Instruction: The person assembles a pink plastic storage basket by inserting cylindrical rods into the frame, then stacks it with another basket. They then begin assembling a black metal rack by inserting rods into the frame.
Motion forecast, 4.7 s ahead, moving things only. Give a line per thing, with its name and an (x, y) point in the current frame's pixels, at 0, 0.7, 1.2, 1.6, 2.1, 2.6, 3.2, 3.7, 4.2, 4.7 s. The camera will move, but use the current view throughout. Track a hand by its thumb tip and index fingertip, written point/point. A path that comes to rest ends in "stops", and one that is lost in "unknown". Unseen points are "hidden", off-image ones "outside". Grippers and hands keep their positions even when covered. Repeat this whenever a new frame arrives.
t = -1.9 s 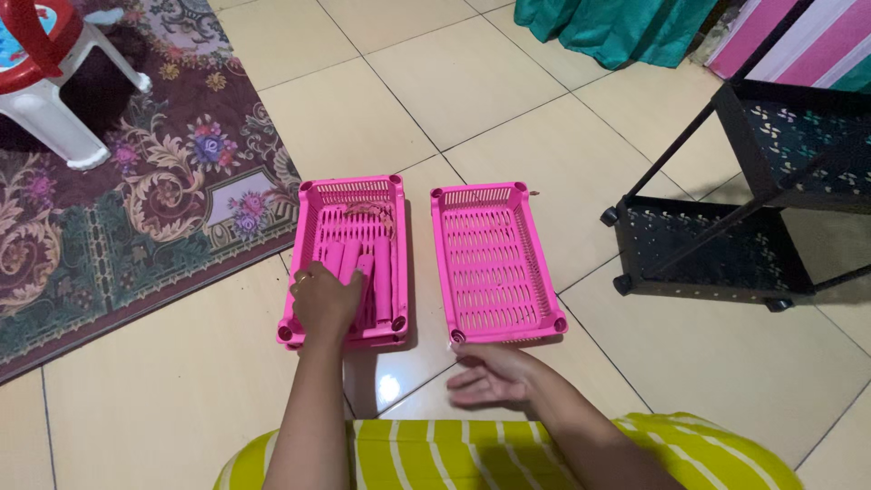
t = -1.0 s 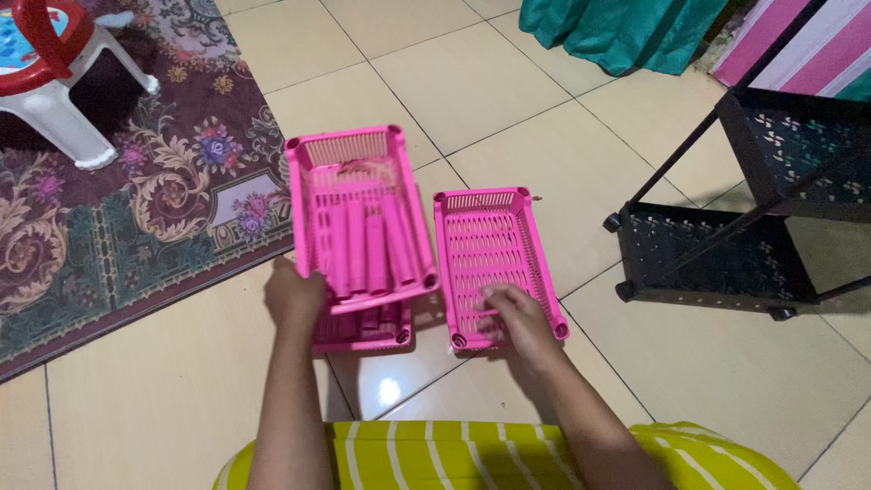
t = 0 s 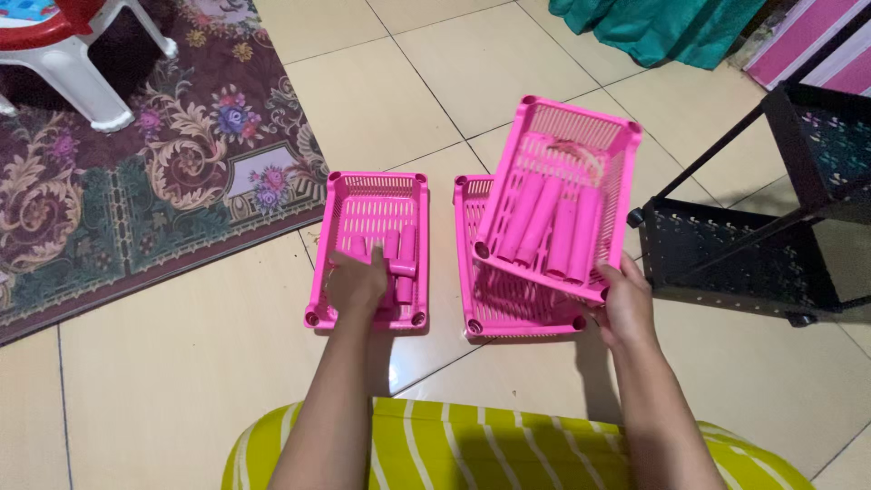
pink plastic basket with brown stain: (558, 200) (502, 212) (462, 209) (443, 220) (621, 170) (635, 172) (663, 161) (666, 166) (599, 171) (521, 242)
bunch of pink plastic rods: (551, 227) (500, 243) (473, 226) (455, 229) (433, 257) (523, 272) stops
bunch of pink plastic rods: (395, 267) (388, 266) (388, 266) (388, 266) (388, 266) (388, 266) (387, 258) (435, 229) (482, 270) (482, 270)
left hand: (379, 246)/(331, 253) (442, 206)/(391, 185) (501, 254)/(423, 205) (467, 258)/(426, 203) (454, 254)/(416, 235) (422, 266)/(379, 237) (404, 288)/(358, 267) (455, 248)/(420, 233) (395, 245)/(346, 225) (325, 279)/(303, 276)
right hand: (601, 262)/(595, 244) (547, 273)/(550, 247) (513, 288)/(523, 261) (494, 293)/(502, 263) (627, 249)/(650, 218) (635, 253)/(662, 224) (652, 258)/(695, 228) (651, 258)/(693, 230) (622, 253)/(631, 229) (580, 280)/(577, 261)

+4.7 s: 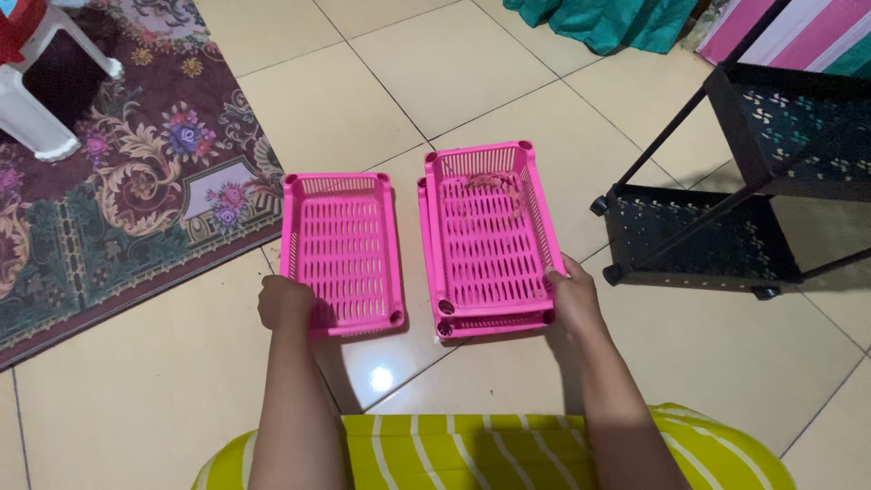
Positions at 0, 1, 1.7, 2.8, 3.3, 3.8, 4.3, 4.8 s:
pink plastic basket with brown stain: (490, 237) (481, 224) (339, 245) (341, 277) (341, 277) (341, 277) hidden hidden
pink plastic basket: (340, 253) (469, 209) (318, 233) (330, 262) (327, 263) (327, 263) hidden hidden
pink plastic basket: (493, 324) (493, 324) (493, 324) (493, 324) (484, 243) (390, 188) (304, 256) (308, 252)
bunch of pink plastic rods: (487, 268) (487, 268) (487, 268) (487, 268) (489, 251) (401, 201) (322, 263) (332, 257)
bunch of pink plastic rods: (454, 268) (454, 268) (454, 268) (454, 268) (465, 260) (372, 212) (286, 278) (284, 279)
left hand: (297, 291)/(275, 290) (418, 250)/(411, 236) (282, 295)/(288, 278) (297, 281)/(255, 290) (257, 269)/(256, 285) (221, 269)/(248, 284) (211, 261)/(239, 275) (228, 241)/(200, 239)
right hand: (549, 270)/(546, 251) (549, 265)/(536, 245) (406, 264)/(392, 265) (446, 268)/(448, 249) (538, 283)/(549, 263) (464, 238)/(468, 220) (379, 295)/(387, 273) (383, 292)/(398, 272)

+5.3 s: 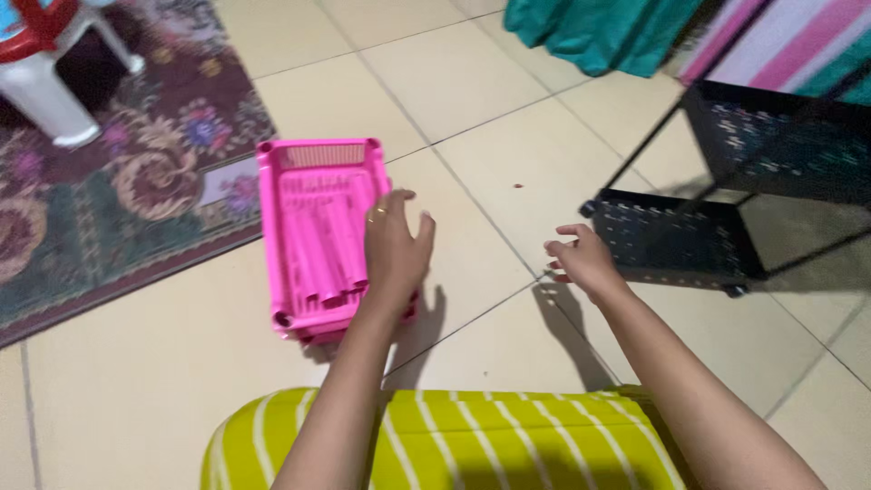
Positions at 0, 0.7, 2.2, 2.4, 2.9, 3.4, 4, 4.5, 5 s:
black tiered rack with wheels: (776, 143) (811, 145) (622, 120) (621, 176) (650, 208) (706, 218) (718, 230) (745, 235) (734, 210)
left hand: (426, 215)/(409, 194) (587, 210)/(574, 189) (581, 85)/(546, 76) (547, 147)/(549, 151) (592, 189)/(595, 194) (505, 182)/(489, 171) (472, 193)/(454, 194) (491, 248)/(465, 257) (516, 268)/(503, 270)
right hand: (548, 245)/(559, 232) (639, 221)/(655, 215) (679, 285)/(672, 267) (709, 312)/(704, 297) (802, 311)/(783, 298) (847, 307)/(849, 300) (665, 258)/(666, 225) (505, 274)/(520, 272) (520, 279)/(526, 267)

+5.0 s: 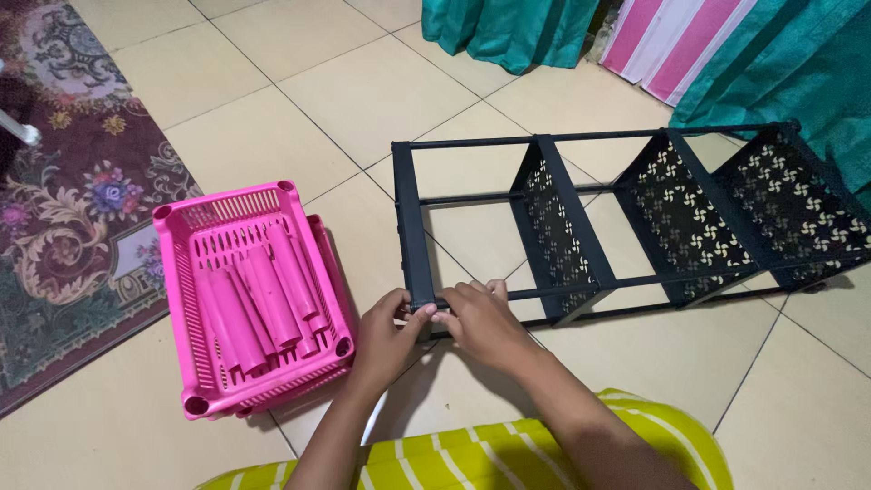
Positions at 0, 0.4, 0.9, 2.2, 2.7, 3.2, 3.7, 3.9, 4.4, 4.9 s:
black tiered rack with wheels: (612, 225) (609, 224) (604, 227) (621, 217) (627, 209) (646, 225) (655, 223) (654, 227) (655, 239) (654, 241)
left hand: (431, 306)/(420, 310) (432, 307)/(425, 309) (430, 309)/(421, 311) (427, 318)/(420, 310) (424, 331)/(412, 318) (410, 317)/(395, 294) (413, 306)/(399, 286) (418, 305)/(402, 292) (414, 227)/(399, 243) (411, 232)/(405, 248)
right hand: (438, 316)/(444, 302) (439, 317)/(445, 307) (441, 317)/(446, 308) (594, 256)/(618, 225) (590, 257)/(617, 220) (557, 306)/(578, 291) (552, 294)/(565, 301) (557, 304)/(575, 319) (443, 252)/(454, 229) (422, 257)/(437, 259)

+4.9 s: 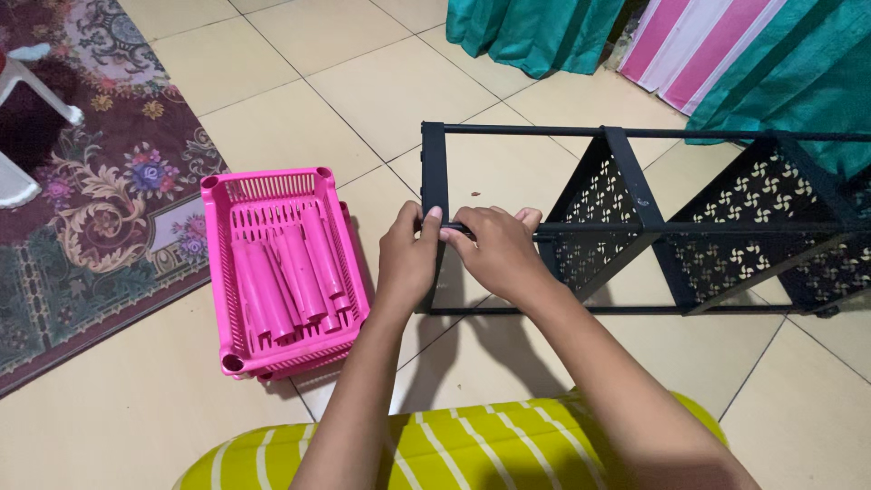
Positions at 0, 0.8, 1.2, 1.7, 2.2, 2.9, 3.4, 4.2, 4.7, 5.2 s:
black tiered rack with wheels: (667, 225) (669, 213) (670, 213) (661, 185) (659, 215) (649, 233) stops
left hand: (437, 210)/(429, 226) (440, 208)/(435, 226) (445, 212)/(439, 217) (463, 261)/(458, 258) (462, 298)/(448, 294) (467, 297)/(460, 299) (467, 297)/(457, 300) (464, 294)/(451, 301) (462, 293)/(457, 294) (459, 294)/(457, 295)
right hand: (446, 234)/(459, 237) (449, 254)/(476, 250) (463, 249)/(474, 241) (482, 277)/(484, 262) (476, 330)/(467, 321) (479, 373)/(466, 344) (476, 316)/(484, 296) (473, 316)/(484, 312) (477, 314)/(481, 304) (471, 310)/(479, 314)

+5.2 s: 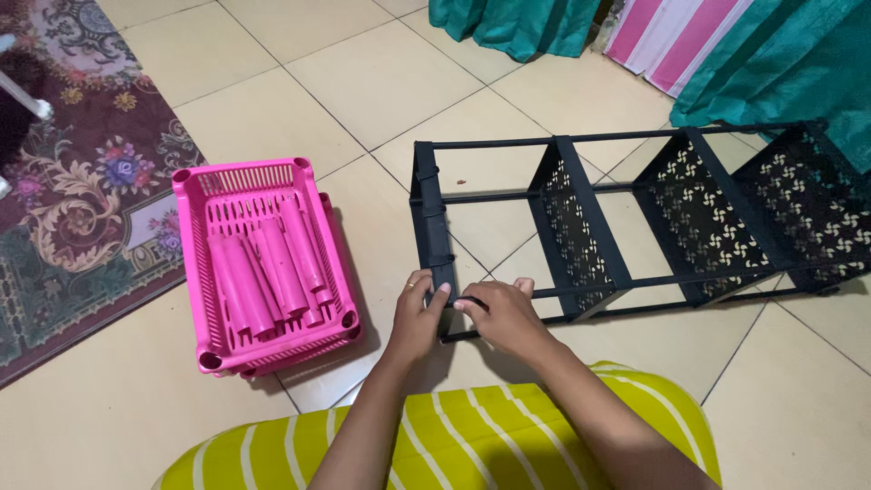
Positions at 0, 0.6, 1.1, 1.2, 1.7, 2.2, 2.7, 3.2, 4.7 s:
black tiered rack with wheels: (633, 223) (634, 224) (632, 224) (632, 224) (633, 221) (636, 221) (649, 216) stops
small black plastic hook: (441, 260) (443, 260) (441, 261) (441, 261) (439, 261) (397, 256) (422, 298) hidden hidden
small black plastic hook: (434, 210) (435, 210) (434, 210) (434, 211) (432, 209) (436, 209) (456, 208) (458, 208) (408, 268)
left hand: (446, 288)/(444, 289) (432, 256)/(429, 268) (429, 256)/(428, 276) (429, 256)/(427, 276) (458, 253)/(429, 256) (412, 249)/(401, 253) (432, 314)/(420, 291) (413, 287)/(406, 260) (416, 264)/(400, 258)
right hand: (458, 304)/(466, 308) (459, 305)/(465, 306) (459, 306)/(465, 308) (458, 306)/(464, 309) (465, 307)/(467, 307) (461, 305)/(465, 307) (485, 303)/(491, 301) (485, 302)/(491, 301) (486, 287)/(492, 298)

